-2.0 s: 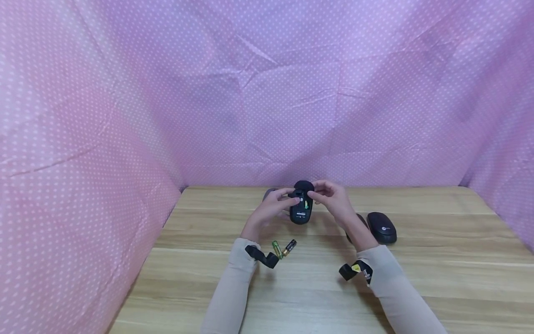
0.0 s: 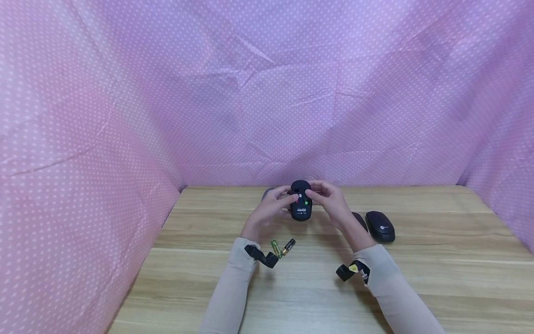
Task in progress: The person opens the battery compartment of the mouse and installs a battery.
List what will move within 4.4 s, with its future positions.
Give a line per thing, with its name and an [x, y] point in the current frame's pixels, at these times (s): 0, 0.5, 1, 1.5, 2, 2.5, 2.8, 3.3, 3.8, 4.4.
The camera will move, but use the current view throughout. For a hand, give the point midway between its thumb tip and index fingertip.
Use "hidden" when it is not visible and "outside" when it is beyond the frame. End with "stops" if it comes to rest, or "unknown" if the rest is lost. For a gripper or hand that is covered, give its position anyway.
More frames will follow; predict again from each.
black wireless mouse: [300, 205] [299, 203] [299, 202] [299, 202] [300, 202] [300, 202] [300, 201] [301, 198] [304, 195] [308, 189]

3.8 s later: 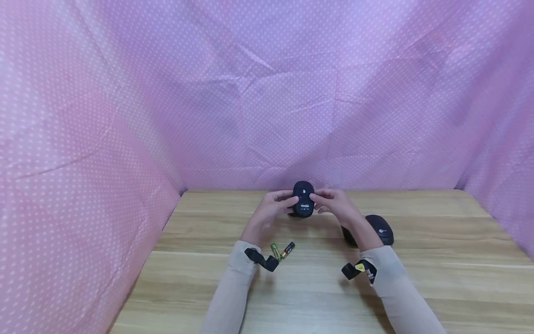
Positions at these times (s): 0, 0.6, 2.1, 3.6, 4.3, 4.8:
black wireless mouse: [304, 199] [308, 193] [317, 203] stops
left hand: [297, 198] [298, 193] [316, 206] [314, 204] [314, 207] [314, 209]
right hand: [310, 197] [313, 195] [322, 206] [317, 205] [318, 208] [318, 210]

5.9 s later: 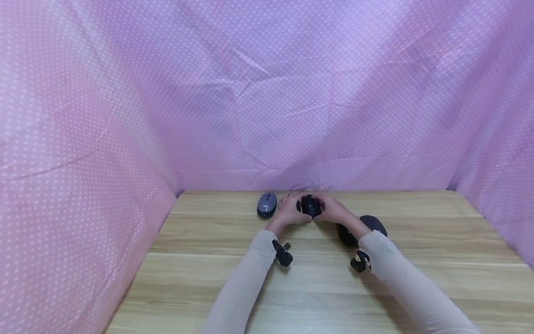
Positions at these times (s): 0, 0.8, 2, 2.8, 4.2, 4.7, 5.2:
left hand: [308, 207] [287, 201] [287, 209] [287, 208] [290, 203] stops
right hand: [313, 209] [297, 206] [292, 208] [292, 208] [296, 203] [294, 202] [294, 199]

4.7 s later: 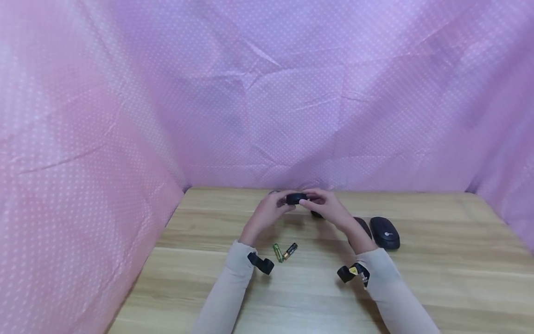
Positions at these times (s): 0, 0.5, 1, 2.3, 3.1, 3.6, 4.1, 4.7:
black wireless mouse: [296, 199] [295, 197] [295, 204] [295, 202] [295, 201] [295, 201] [294, 205] [293, 209]

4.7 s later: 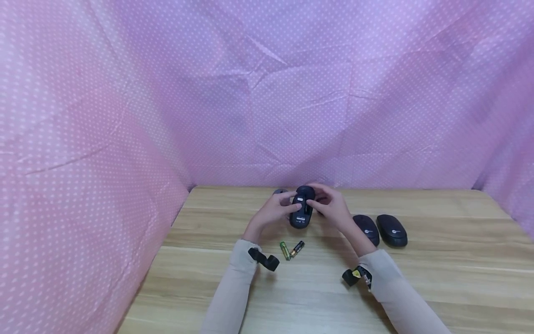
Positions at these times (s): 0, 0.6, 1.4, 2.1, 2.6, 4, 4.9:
black wireless mouse: [300, 210] [300, 211] [292, 202] stops
black mouse battery cover: [306, 191] [310, 187] [314, 198] [317, 224] [320, 232] [320, 239] [320, 240]
left hand: [301, 200] [300, 200] [290, 193] stops
right hand: [307, 194] [313, 190] [319, 202] [320, 225] [322, 233] [321, 238] [321, 238]

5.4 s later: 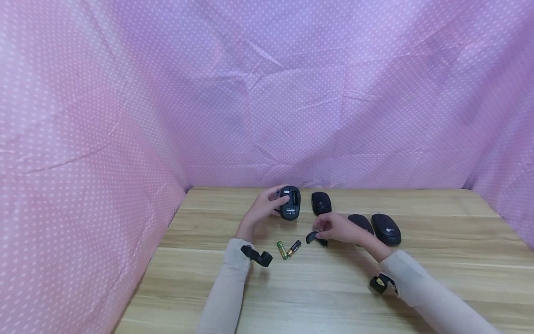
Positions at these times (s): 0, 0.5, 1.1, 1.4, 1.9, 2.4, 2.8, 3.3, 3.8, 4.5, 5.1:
black and gold battery: [294, 248] [294, 248] [294, 248] [294, 248] [292, 247] [293, 247] [294, 247] [294, 245] [295, 229] [305, 202] [305, 197]
right hand: [314, 235] [299, 236] [291, 248] [291, 249] [290, 250] [292, 252] [292, 252] [291, 250] [292, 232] [302, 198] [304, 193]

